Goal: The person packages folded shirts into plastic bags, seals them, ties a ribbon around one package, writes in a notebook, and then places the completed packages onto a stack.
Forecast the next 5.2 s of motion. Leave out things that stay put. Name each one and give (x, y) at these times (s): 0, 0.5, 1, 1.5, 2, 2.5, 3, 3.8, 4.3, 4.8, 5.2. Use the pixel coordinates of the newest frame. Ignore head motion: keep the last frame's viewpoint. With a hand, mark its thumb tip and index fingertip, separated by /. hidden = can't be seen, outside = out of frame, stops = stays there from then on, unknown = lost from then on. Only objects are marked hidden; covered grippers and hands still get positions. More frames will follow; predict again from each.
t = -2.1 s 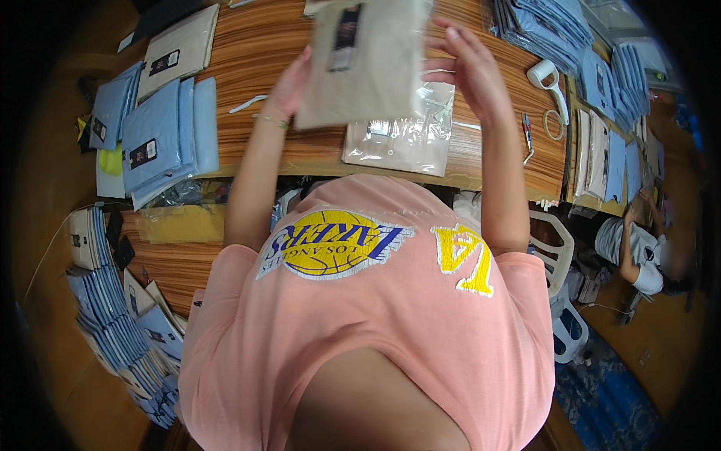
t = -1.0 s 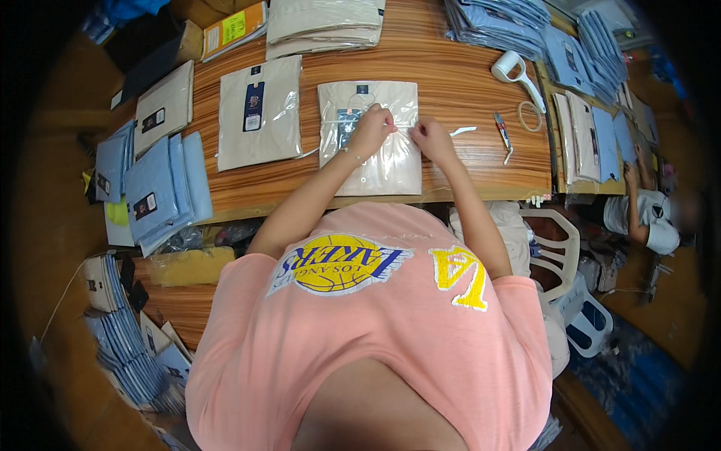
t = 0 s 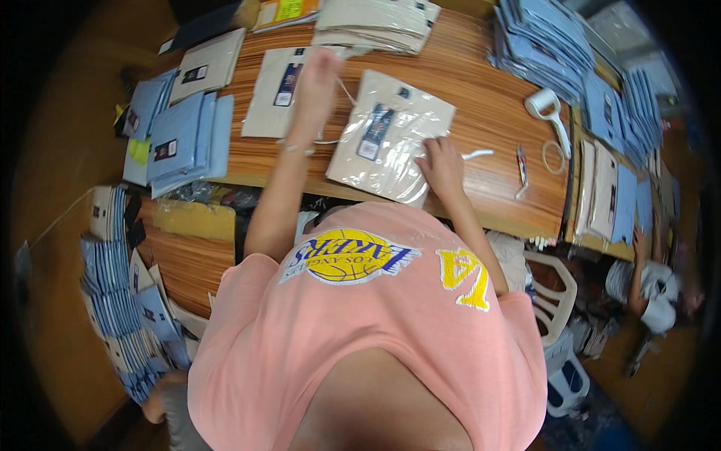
beige shirt in plastic bag: (284, 94) (284, 94) (284, 94) (284, 94) (284, 94) (284, 94) (284, 94) (295, 95) (299, 96) (339, 69) (401, 115)
beige shirt in plastic bag: (391, 139) (353, 144) (360, 139) (365, 136) (385, 133) (396, 134) (380, 140) stops
white ribbon: (342, 82) (153, 210) hidden hidden hidden hidden hidden hidden hidden hidden hidden
left hand: (335, 64)/(336, 67) (150, 201)/(149, 206) (158, 200)/(157, 198) (170, 203)/(163, 202) (186, 184)/(180, 183) (215, 179)/(213, 176) (227, 194)/(224, 197) (278, 86)/(258, 78) (266, 81)/(267, 76) (267, 25)/(271, 1) (358, 88)/(359, 76)
right hand: (422, 162)/(430, 144) (431, 158)/(437, 143) (443, 158)/(449, 146) (444, 165)/(450, 154) (421, 161)/(434, 150) (418, 159)/(428, 148) (459, 169)/(463, 160) (460, 160)/(468, 154) (431, 146)/(435, 142) (445, 59)/(430, 48) (463, 111)/(464, 105)

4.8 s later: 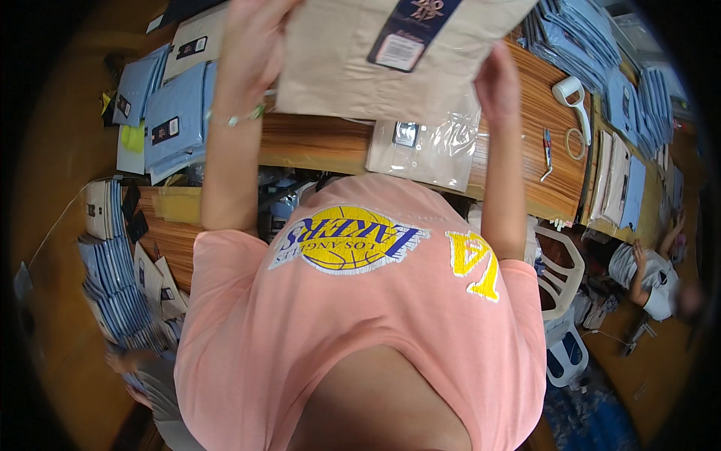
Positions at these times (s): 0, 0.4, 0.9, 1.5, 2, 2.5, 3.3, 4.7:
beige shirt in plastic bag: (394, 39) (444, 92) (442, 94) (447, 108) (428, 122) (429, 126) (429, 126) hidden
beige shirt in plastic bag: outside outside outside outside outside outside (421, 96) (419, 129)
beige shirt in plastic bag: hidden hidden hidden hidden hidden hidden outside (340, 26)
left hand: outside (397, 60)/(395, 45) (403, 60)/(402, 51) (407, 77)/(407, 66) (384, 107)/(376, 87) (390, 20)/(393, 23) (383, 92)/(376, 66) (268, 47)/(283, 42)
right hand: (499, 42)/(480, 27) (507, 95)/(506, 88) (503, 97)/(506, 89) (504, 115)/(513, 101) (474, 66)/(477, 43) (421, 48)/(413, 35) (489, 114)/(476, 109) (367, 171)/(348, 166)

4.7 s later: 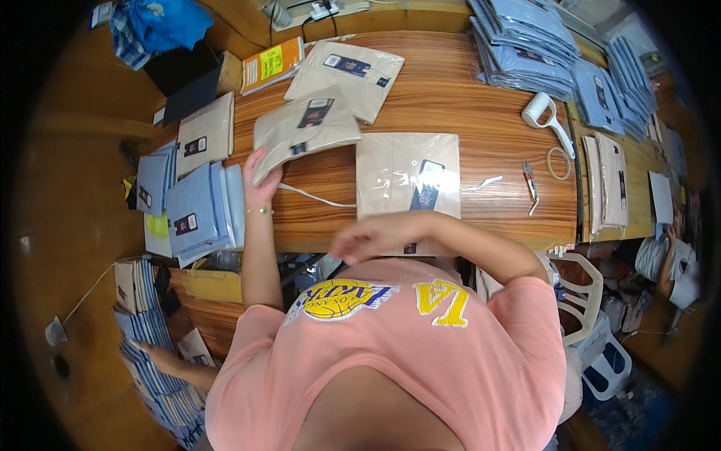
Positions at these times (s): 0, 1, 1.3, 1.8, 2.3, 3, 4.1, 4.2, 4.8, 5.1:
beige shirt in plastic bag: (304, 127) (404, 143) (410, 134) (403, 205) (411, 202) (411, 202) hidden hidden hidden hidden
beige shirt in plastic bag: (347, 77) (347, 77) (347, 77) (347, 77) (342, 80) (396, 64) (409, 192) stops
left hand: (255, 151)/(267, 144) (354, 99)/(361, 81) (354, 93)/(355, 69) (358, 187)/(346, 165) (324, 92)/(322, 99) (410, 65)/(413, 58) (365, 174)/(351, 156) (366, 174)/(351, 154) (407, 173)/(408, 146) (406, 175)/(408, 148)
right hand: (345, 258)/(333, 254) (453, 87)/(438, 90) (466, 80)/(452, 82) (447, 179)/(450, 168) (476, 191)/(482, 179) (411, 45)/(409, 50) (445, 168)/(464, 146) (445, 168)/(468, 145) (413, 169)/(417, 140) (413, 171)/(416, 143)

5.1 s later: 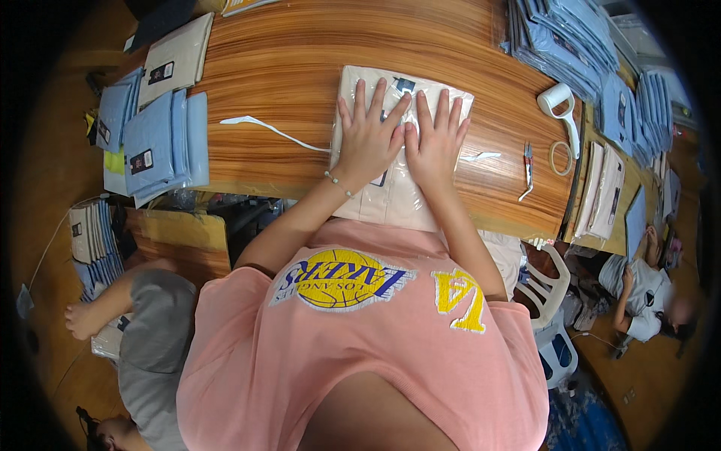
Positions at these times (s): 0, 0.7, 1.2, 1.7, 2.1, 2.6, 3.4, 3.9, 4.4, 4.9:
left hand: (400, 127)/(409, 97) (399, 130)/(406, 100) (389, 77)/(390, 48) (399, 74)/(395, 67) (399, 76)/(395, 66) (399, 77)/(395, 67) (397, 80)/(395, 70) (395, 64)/(392, 59) (404, 56)/(386, 40) (397, 102)/(392, 86)
right hand: (408, 124)/(420, 94) (405, 127)/(418, 97) (435, 95)/(449, 68) (407, 77)/(415, 64) (405, 79)/(416, 65) (406, 81)/(416, 65) (404, 86)/(414, 66) (405, 71)/(411, 67) (417, 68)/(433, 47) (422, 98)/(428, 92)

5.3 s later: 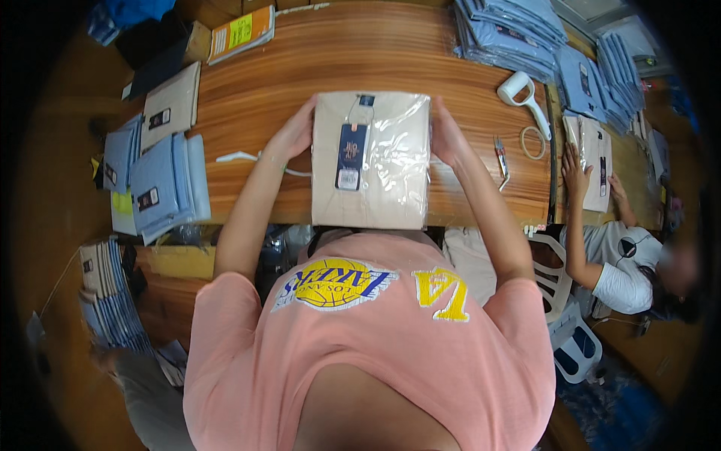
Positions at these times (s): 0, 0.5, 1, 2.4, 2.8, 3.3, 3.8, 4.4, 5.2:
white ribbon: (295, 173) (295, 173) (295, 173) (295, 173) (296, 172) (283, 157) (282, 147) (329, 146) (355, 150)
left hand: (317, 93)/(335, 102) (286, 156)/(285, 152) (326, 213)/(322, 185) (327, 213)/(319, 201) (292, 172)/(292, 156) (262, 151)/(256, 152) (241, 125)/(250, 142) (387, 152)/(383, 151) (389, 158)/(387, 146)
right hand: (435, 98)/(413, 109) (445, 162)/(439, 156) (415, 210)/(428, 180) (405, 215)/(425, 192) (452, 175)/(458, 159) (454, 149)/(455, 149) (474, 146)/(481, 156) (392, 148)/(399, 147) (388, 130)/(387, 138)

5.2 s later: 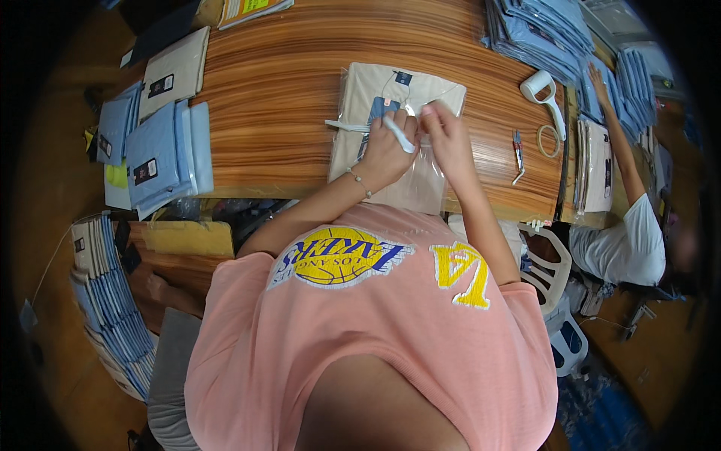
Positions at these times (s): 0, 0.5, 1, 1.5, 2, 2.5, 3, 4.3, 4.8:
beige shirt in plastic bag: (397, 138) (397, 138) (397, 138) (397, 138) (397, 138) (397, 138) (397, 138) (392, 126) (384, 128)
white ribbon: (383, 127) (415, 135) (417, 136) (413, 133) (417, 136) (427, 139) (432, 139) (423, 129) (417, 134)
left hand: (414, 140)/(415, 127) (420, 144)/(426, 120) (424, 132)/(415, 131) (423, 131)/(414, 130) (424, 132)/(415, 130) (424, 131)/(416, 130) (412, 132)/(409, 124) (413, 88)/(413, 113) (429, 93)/(430, 103)
right hand: (422, 112)/(419, 120) (445, 116)/(436, 116) (428, 146)/(433, 140) (429, 143)/(435, 137) (446, 146)/(444, 136) (460, 173)/(471, 172) (474, 131)/(470, 139) (446, 128)/(444, 133) (429, 139)/(426, 142)

